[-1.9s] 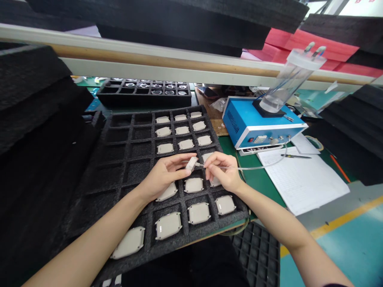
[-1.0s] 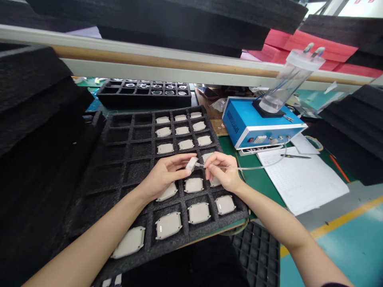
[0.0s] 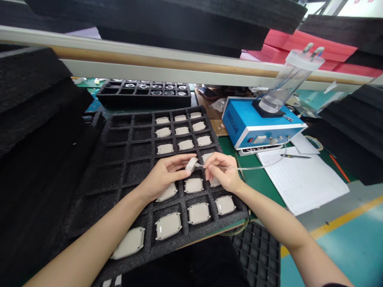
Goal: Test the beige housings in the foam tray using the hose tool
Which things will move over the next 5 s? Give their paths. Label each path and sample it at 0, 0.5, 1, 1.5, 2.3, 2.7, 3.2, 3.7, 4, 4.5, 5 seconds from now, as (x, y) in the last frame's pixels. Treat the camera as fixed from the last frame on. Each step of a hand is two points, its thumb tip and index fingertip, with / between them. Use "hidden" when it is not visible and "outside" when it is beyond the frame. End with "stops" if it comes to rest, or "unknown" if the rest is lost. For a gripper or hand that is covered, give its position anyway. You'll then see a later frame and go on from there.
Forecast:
clear hose with nozzle: (248, 169) (248, 169) (249, 169) (249, 169) (253, 167) (258, 169) (250, 172) stops

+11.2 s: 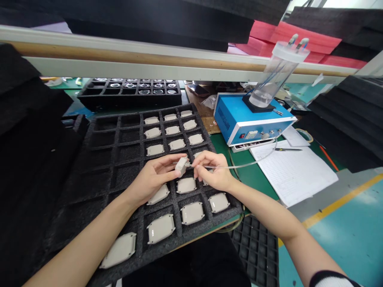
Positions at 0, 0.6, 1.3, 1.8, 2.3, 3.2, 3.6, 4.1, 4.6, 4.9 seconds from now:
beige housing: (182, 166) (181, 166) (177, 163) (181, 167) (182, 163) (149, 151) (92, 141) (119, 145) (133, 159) (151, 163)
clear hose with nozzle: (241, 166) (241, 166) (238, 161) (242, 169) (249, 175) (247, 172) (227, 171) (223, 173) (228, 176) (229, 177)
left hand: (184, 172)/(186, 156) (184, 172)/(186, 157) (177, 160)/(183, 157) (182, 164)/(183, 161) (181, 164)/(183, 161) (149, 148)/(149, 150) (87, 139)/(92, 139) (114, 142)/(116, 141) (136, 149)/(136, 152) (168, 168)/(160, 165)
right hand: (197, 169)/(195, 168) (197, 169)/(195, 168) (195, 150)/(190, 152) (187, 167)/(188, 170) (199, 160)/(196, 159) (192, 184)/(189, 185) (151, 159)/(146, 159) (183, 167)/(179, 164) (178, 167)/(178, 170) (182, 162)/(180, 168)

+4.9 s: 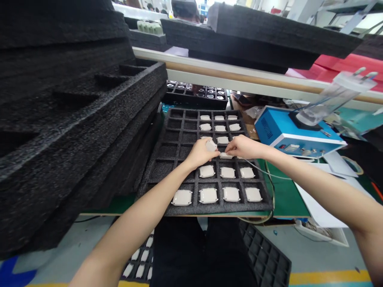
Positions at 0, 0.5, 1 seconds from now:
beige housing: (211, 146) (213, 147) (201, 136)
clear hose with nozzle: (268, 174) (269, 174) (277, 162)
beige housing: (226, 155) (224, 149) (218, 134)
left hand: (222, 153)/(216, 149) (224, 151)/(216, 146) (218, 137)/(210, 133)
right hand: (230, 152)/(226, 157) (226, 147)/(220, 146) (223, 136)/(222, 136)

